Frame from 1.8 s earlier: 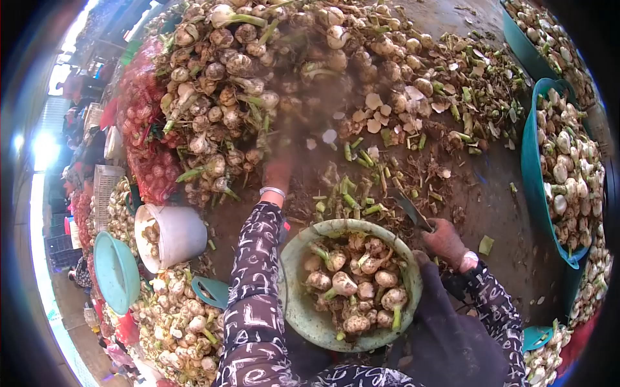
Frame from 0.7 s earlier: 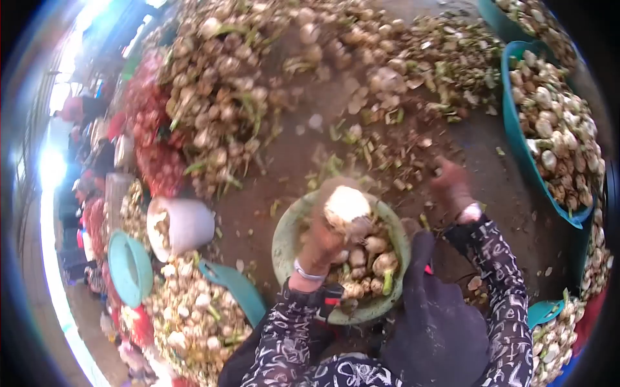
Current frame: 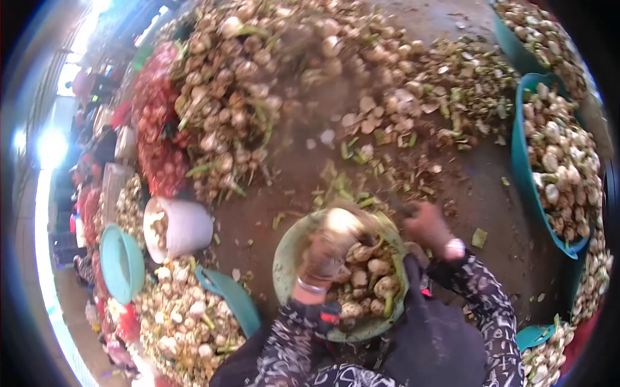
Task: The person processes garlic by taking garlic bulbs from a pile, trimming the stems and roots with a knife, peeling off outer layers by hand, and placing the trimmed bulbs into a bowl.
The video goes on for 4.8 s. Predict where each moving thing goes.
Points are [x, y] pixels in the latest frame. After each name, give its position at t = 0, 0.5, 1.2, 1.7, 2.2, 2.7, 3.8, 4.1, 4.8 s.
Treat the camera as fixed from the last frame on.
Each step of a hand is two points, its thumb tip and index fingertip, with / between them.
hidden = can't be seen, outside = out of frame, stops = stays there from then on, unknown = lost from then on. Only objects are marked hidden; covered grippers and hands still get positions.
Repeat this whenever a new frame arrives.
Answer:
broad-bladed knife: [399, 206] [399, 203] [402, 204] [347, 219] [435, 186] [441, 146] [377, 197] [368, 225] [374, 230]
garlic bulb with stem: hidden hidden [282, 162] [342, 204] [371, 247] [336, 212] hidden hidden hidden
large garlic bulb with stem: hidden hidden hidden hidden hidden hidden [358, 184] [363, 205] [369, 221]
left hand: [350, 239]/[353, 205] [269, 166]/[252, 159] [289, 172]/[288, 161] [361, 219]/[346, 192] [384, 263]/[379, 228] [330, 205]/[338, 195] [359, 210]/[358, 180] [363, 236]/[367, 215] [371, 237]/[369, 218]
right hand: [404, 218]/[404, 210] [407, 219]/[407, 213] [408, 222]/[409, 217] [371, 229]/[380, 214] [436, 196]/[440, 190] [425, 173]/[425, 179] [392, 211]/[396, 198] [393, 241]/[400, 213] [393, 235]/[400, 222]

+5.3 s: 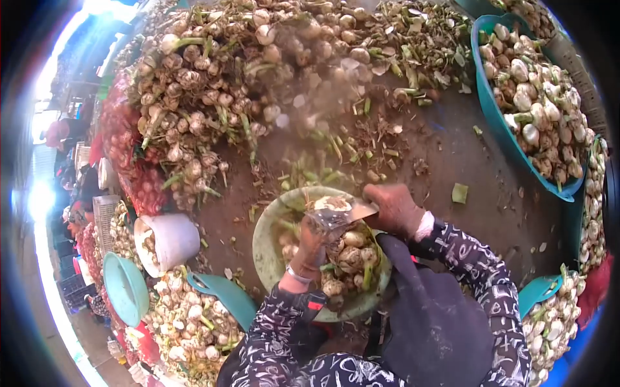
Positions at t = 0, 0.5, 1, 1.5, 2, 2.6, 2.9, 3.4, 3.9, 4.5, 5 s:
broad-bladed knife: [344, 216] [351, 214] [347, 220] [335, 223] [334, 229] [385, 172] [363, 159] [368, 167] [374, 158] [332, 192] [378, 163]
large garlic bulb with stem: [330, 206] [338, 206] [323, 203] [332, 203] [328, 212] [313, 202] [289, 201] [332, 252] [355, 223] stops
garlic bulb with stem: hidden hidden hidden hidden hidden hidden hidden hidden [280, 113] [323, 182] [306, 183]
left hand: [340, 224]/[339, 206] [335, 223]/[338, 208] [339, 220]/[338, 209] [344, 226]/[333, 199] [335, 236]/[333, 217] [321, 210]/[315, 192] [278, 207]/[283, 189] [311, 265]/[327, 221] [292, 114]/[291, 109] [345, 197]/[336, 179] [321, 183]/[314, 174]
right hand: [364, 213]/[371, 202] [367, 213]/[375, 201] [375, 230]/[383, 216] [365, 230]/[364, 204] [361, 229]/[362, 209] [401, 195]/[398, 186] [370, 177]/[377, 180] [386, 189]/[386, 181] [383, 177]/[384, 173] [354, 195]/[361, 182] [393, 186]/[394, 176]

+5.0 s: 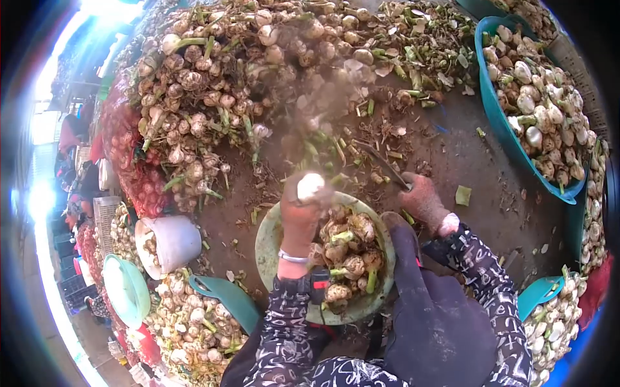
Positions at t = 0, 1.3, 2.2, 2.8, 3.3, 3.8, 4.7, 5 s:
broad-bladed knife: [383, 165] [359, 157] [335, 218] [372, 157] [372, 168] [379, 145] [356, 175] [330, 209]
garlic bulb with stem: hidden [284, 149] [327, 196] [278, 197] [318, 239] [320, 272] hidden hidden
left hand: [326, 187]/[319, 178] [288, 153]/[280, 140] [345, 214]/[333, 189] [272, 193]/[279, 184] [323, 264]/[330, 223] [339, 125]/[336, 111] [339, 207]/[328, 181] [351, 207]/[339, 182]
right hand: [398, 190]/[398, 178] [368, 174]/[374, 170] [359, 212]/[369, 205] [378, 179]/[384, 177] [382, 186]/[384, 184] [386, 165]/[391, 163] [372, 197]/[381, 193] [358, 217]/[369, 206]

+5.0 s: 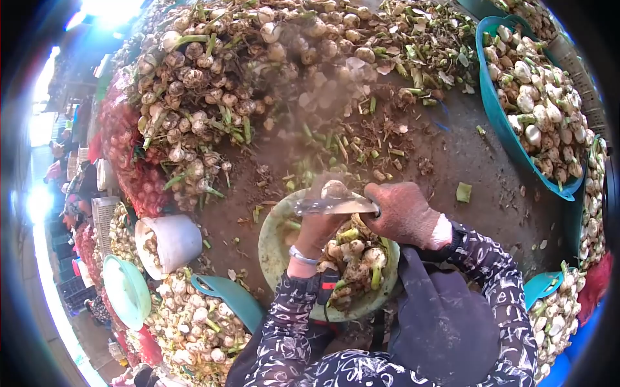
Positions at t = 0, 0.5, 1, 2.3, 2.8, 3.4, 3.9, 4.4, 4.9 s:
broad-bladed knife: [337, 206] [361, 183] [377, 167] [338, 205] [384, 167] [371, 168] [366, 147] [377, 156] [353, 199]
garlic bulb with stem: [334, 192] [340, 218] hidden hidden hidden hidden hidden hidden hidden
garlic bulb with stem: hidden hidden hidden [327, 193] [290, 182] [322, 239] hidden hidden hidden
garlic bulb with stem: hidden hidden hidden hidden hidden hidden [302, 149] [328, 206] [324, 194]
left hand: [358, 203]/[345, 179] [361, 223]/[351, 203] [260, 105]/[254, 101] [343, 209]/[338, 195] [293, 186]/[293, 172] [320, 229]/[325, 199] [307, 128]/[308, 127] [318, 202]/[329, 188] [338, 206]/[327, 180]
right hand: [365, 213]/[375, 202] [391, 184]/[399, 176] [394, 187]/[394, 179] [357, 206]/[359, 186] [394, 189]/[394, 182] [384, 189]/[382, 181] [373, 163]/[377, 163] [383, 181]/[385, 176] [364, 212]/[375, 203]

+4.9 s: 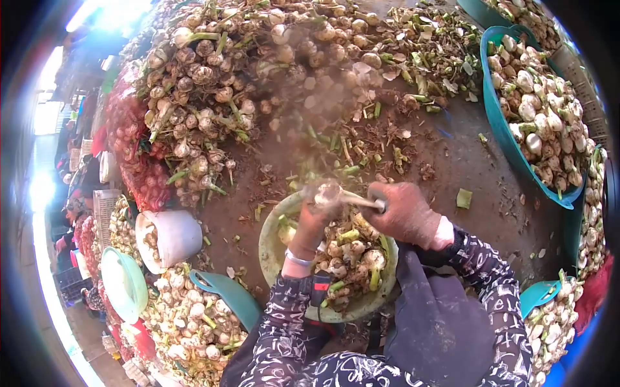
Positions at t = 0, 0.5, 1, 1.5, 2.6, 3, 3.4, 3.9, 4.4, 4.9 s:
broad-bladed knife: [356, 199] [374, 180] [386, 168] [367, 165] [362, 186] [330, 203] [360, 182] [388, 164] [375, 170] [357, 177]
garlic bulb with stem: [326, 194] [333, 209] [313, 231] [313, 231] [313, 231] [313, 231] [313, 231] [313, 231] hidden hidden
garlic bulb with stem: hidden hidden hidden [295, 175] [326, 185] [328, 190] [323, 208] hidden hidden hidden
small garlic bulb with stem: hidden hidden hidden [313, 124] [313, 124] [313, 124] [313, 124] [322, 140] [334, 161] [347, 194]
left hand: [340, 206]/[331, 180] [350, 211]/[339, 195] [281, 109]/[264, 92] [297, 164]/[297, 161] [335, 199]/[325, 170] [349, 211]/[343, 189] [347, 218]/[333, 191] [329, 134]/[339, 122] [347, 168]/[346, 151] [365, 206]/[359, 185]
right hand: [365, 212]/[376, 203] [385, 184]/[390, 178] [398, 184]/[398, 178] [377, 184]/[379, 179] [367, 196]/[381, 193] [357, 209]/[365, 194] [381, 176]/[387, 168] [400, 181]/[402, 173] [378, 179]/[384, 174] [379, 185]/[385, 178]

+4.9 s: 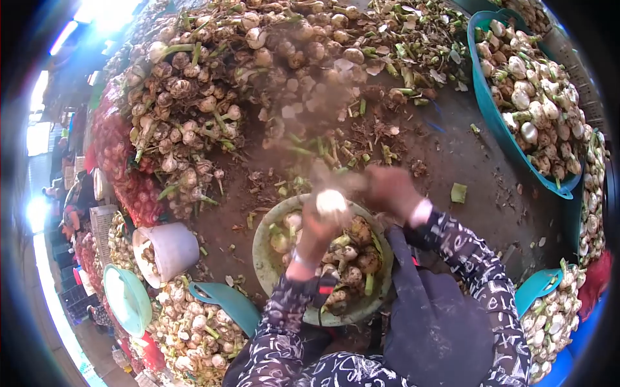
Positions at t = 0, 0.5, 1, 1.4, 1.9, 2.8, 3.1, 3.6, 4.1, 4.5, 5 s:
broad-bladed knife: [344, 181] [366, 156] [370, 178] [369, 166] [304, 187] [355, 157] [369, 149] [362, 170] [368, 163] [337, 172] [364, 154]
small garlic bulb with stem: [331, 203] [310, 193] hidden hidden hidden hidden hidden hidden hidden hidden hidden
garlic bulb with thick green stem: hidden hidden hidden hidden [302, 175] [324, 210] [288, 191] [339, 261] [320, 270] hidden hidden
garlic bulb with stem: hidden hidden hidden hidden [251, 131] [251, 131] [251, 131] [251, 131] [259, 137] [285, 177] [314, 213]
left hand: [351, 215]/[345, 193] [306, 188]/[310, 183] [287, 168]/[272, 147] [249, 122]/[237, 113] [315, 192]/[312, 171] [352, 233]/[335, 194] [294, 188]/[291, 183] [312, 251]/[316, 208] [260, 139]/[256, 131] [278, 179]/[296, 162] [337, 225]/[320, 193]
right hand: [367, 188]/[373, 180] [372, 176]/[379, 177] [381, 194]/[383, 188] [376, 181]/[379, 179] [332, 197]/[338, 178] [395, 162]/[397, 158] [375, 170]/[379, 168] [375, 189]/[377, 183] [372, 178]/[376, 175] [342, 184]/[352, 181] [379, 171]/[388, 164]

